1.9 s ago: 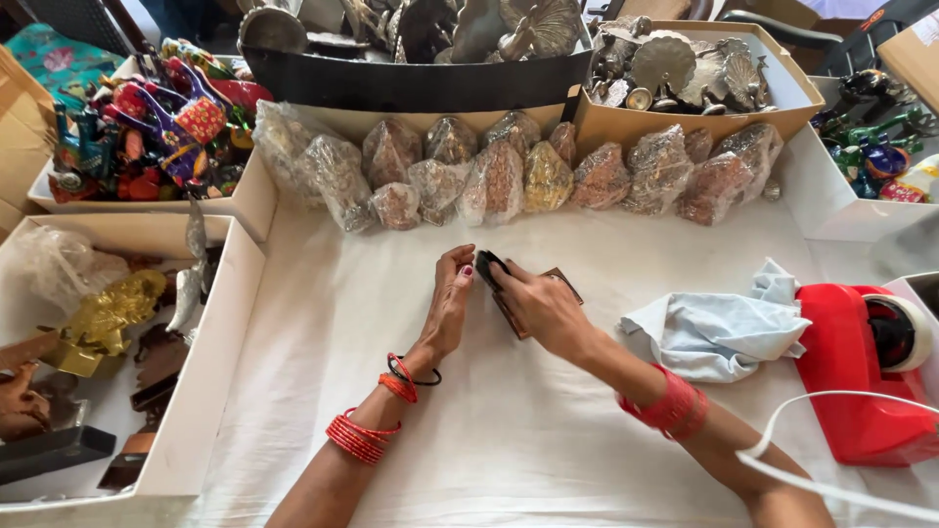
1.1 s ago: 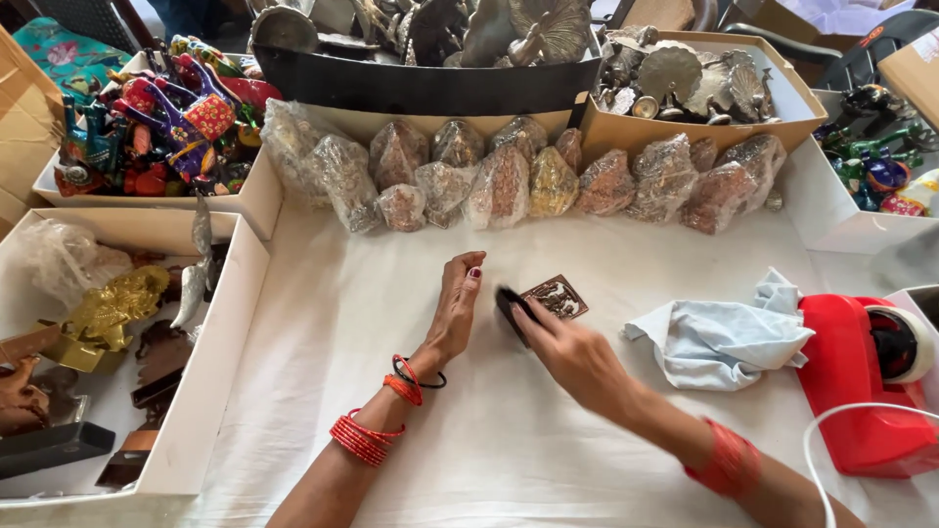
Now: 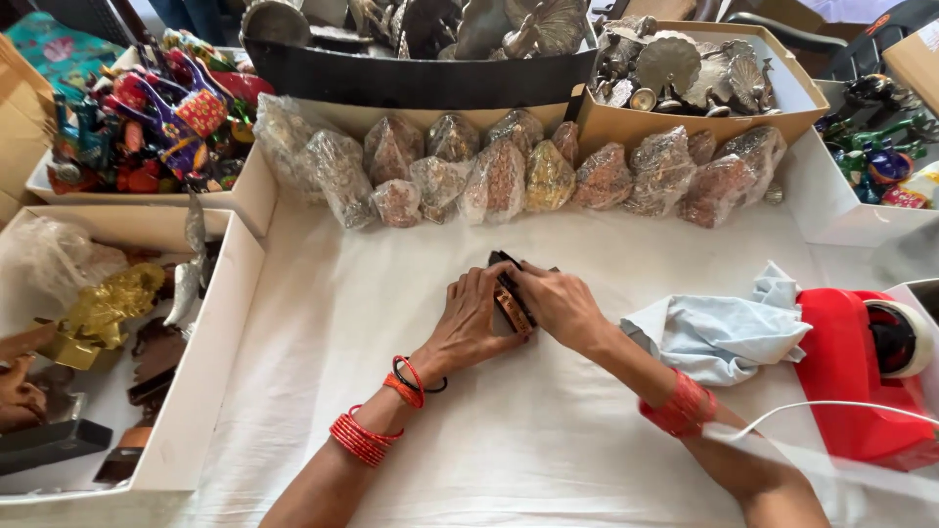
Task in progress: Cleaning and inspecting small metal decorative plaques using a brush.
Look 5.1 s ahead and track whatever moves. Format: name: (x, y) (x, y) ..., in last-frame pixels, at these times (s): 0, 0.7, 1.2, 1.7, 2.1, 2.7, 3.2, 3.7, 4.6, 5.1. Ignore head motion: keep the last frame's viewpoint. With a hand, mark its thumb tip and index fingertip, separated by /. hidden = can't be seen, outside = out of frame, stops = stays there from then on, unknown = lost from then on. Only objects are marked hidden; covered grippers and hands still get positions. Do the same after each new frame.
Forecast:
small copper relief plaque: (518, 305) (518, 300) (537, 296) (542, 304) (528, 307) (530, 300) (535, 297) (531, 300) (544, 309) (530, 305)
black cleaning brush: (506, 271) (507, 258) (531, 303) (543, 311) (517, 258) (541, 272) (545, 316) (526, 291) (554, 324) (528, 281)
right hand: (523, 291)/(513, 268) (530, 286)/(509, 252) (567, 338)/(535, 298) (571, 343)/(549, 309) (532, 278)/(519, 252) (562, 296)/(544, 264) (574, 348)/(547, 312) (551, 317)/(526, 279) (582, 359)/(556, 322) (555, 311)/(529, 273)

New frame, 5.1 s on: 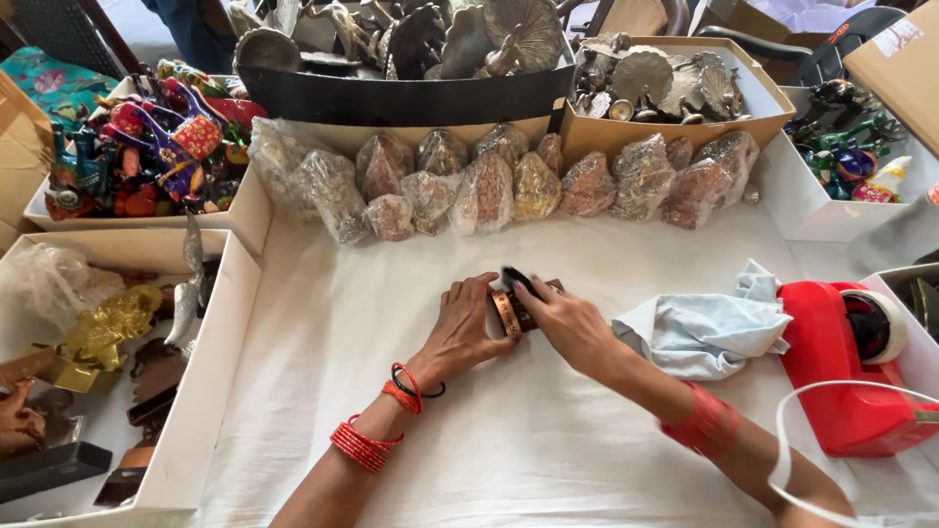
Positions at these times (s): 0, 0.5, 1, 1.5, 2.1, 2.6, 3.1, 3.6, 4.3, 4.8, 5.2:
small copper relief plaque: (521, 309) (530, 308) (534, 312) (525, 310) (523, 310) (528, 320) (547, 325) (539, 323) (533, 321) (543, 324) (534, 323)
black cleaning brush: (519, 286) (536, 261) (563, 308) (544, 293) (514, 263) (529, 294) (588, 328) (537, 290) (530, 289) (545, 317) (540, 300)
right hand: (548, 315)/(520, 278) (552, 274)/(540, 250) (588, 338)/(565, 302) (558, 319)/(546, 289) (528, 286)/(518, 261) (544, 318)/(533, 292) (615, 359)/(595, 326) (557, 316)/(541, 287) (547, 315)/(535, 288) (564, 346)/(550, 315) (559, 329)/(546, 299)

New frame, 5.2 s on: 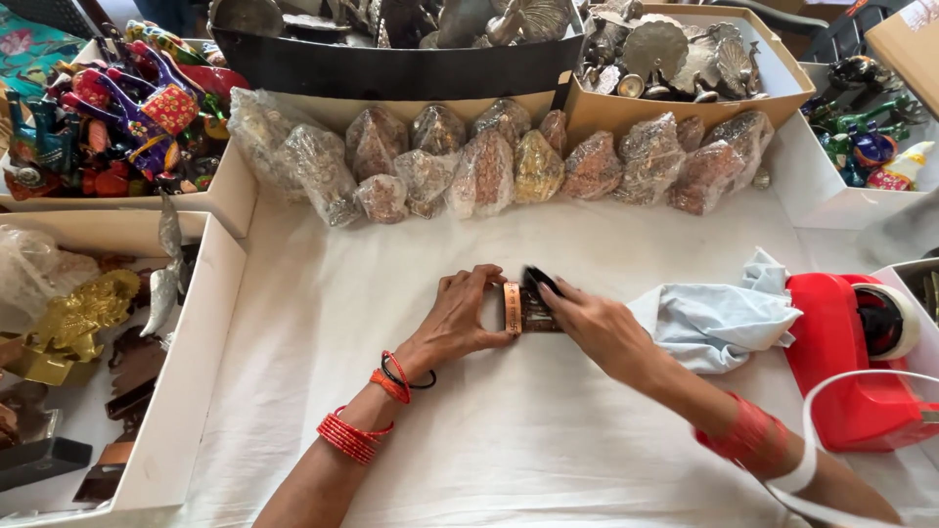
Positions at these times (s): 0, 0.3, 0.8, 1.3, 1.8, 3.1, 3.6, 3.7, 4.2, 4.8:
black cleaning brush: (540, 286) (562, 314) (560, 303) (516, 259) (562, 318) (553, 301) (523, 261) (521, 261) (530, 275) (660, 257)
right hand: (559, 316)/(547, 285) (579, 349)/(562, 314) (584, 339)/(567, 302) (528, 281)/(518, 253) (592, 358)/(568, 321) (568, 338)/(555, 303) (540, 284)/(529, 261) (538, 286)/(524, 256) (548, 294)/(531, 264) (663, 267)/(664, 240)

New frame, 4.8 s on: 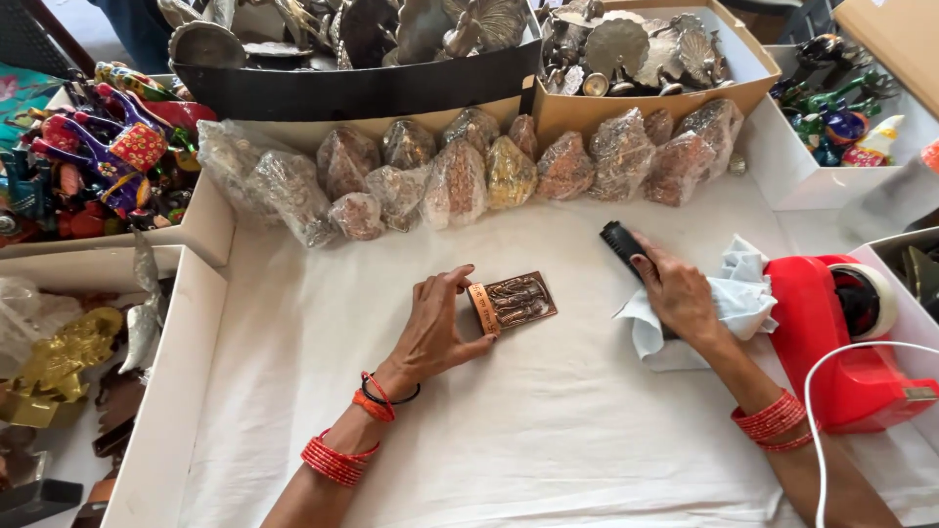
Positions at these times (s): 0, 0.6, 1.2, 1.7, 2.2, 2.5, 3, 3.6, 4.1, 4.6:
small copper relief plaque: (514, 301) (544, 268) (551, 257) (546, 263) (645, 289) (572, 290) (534, 242) (533, 236) (541, 286) (541, 286)
black cleaning brush: (625, 249) (645, 242) stops
left hand: (491, 341)/(470, 266) (502, 339)/(474, 266) (482, 312)/(469, 276) (482, 314)/(472, 279) (480, 303)/(472, 272) (486, 255)/(463, 221) (457, 231)/(461, 208) (462, 222)/(476, 199) (449, 237)/(441, 221) outside
right hand: (632, 259)/(631, 232) (557, 325)/(555, 275) (575, 318)/(557, 274) (575, 320)/(556, 278) (533, 224)/(507, 189) (508, 211)/(484, 184) (539, 214)/(522, 197) (537, 220)/(517, 200) (524, 241)/(520, 211) outside

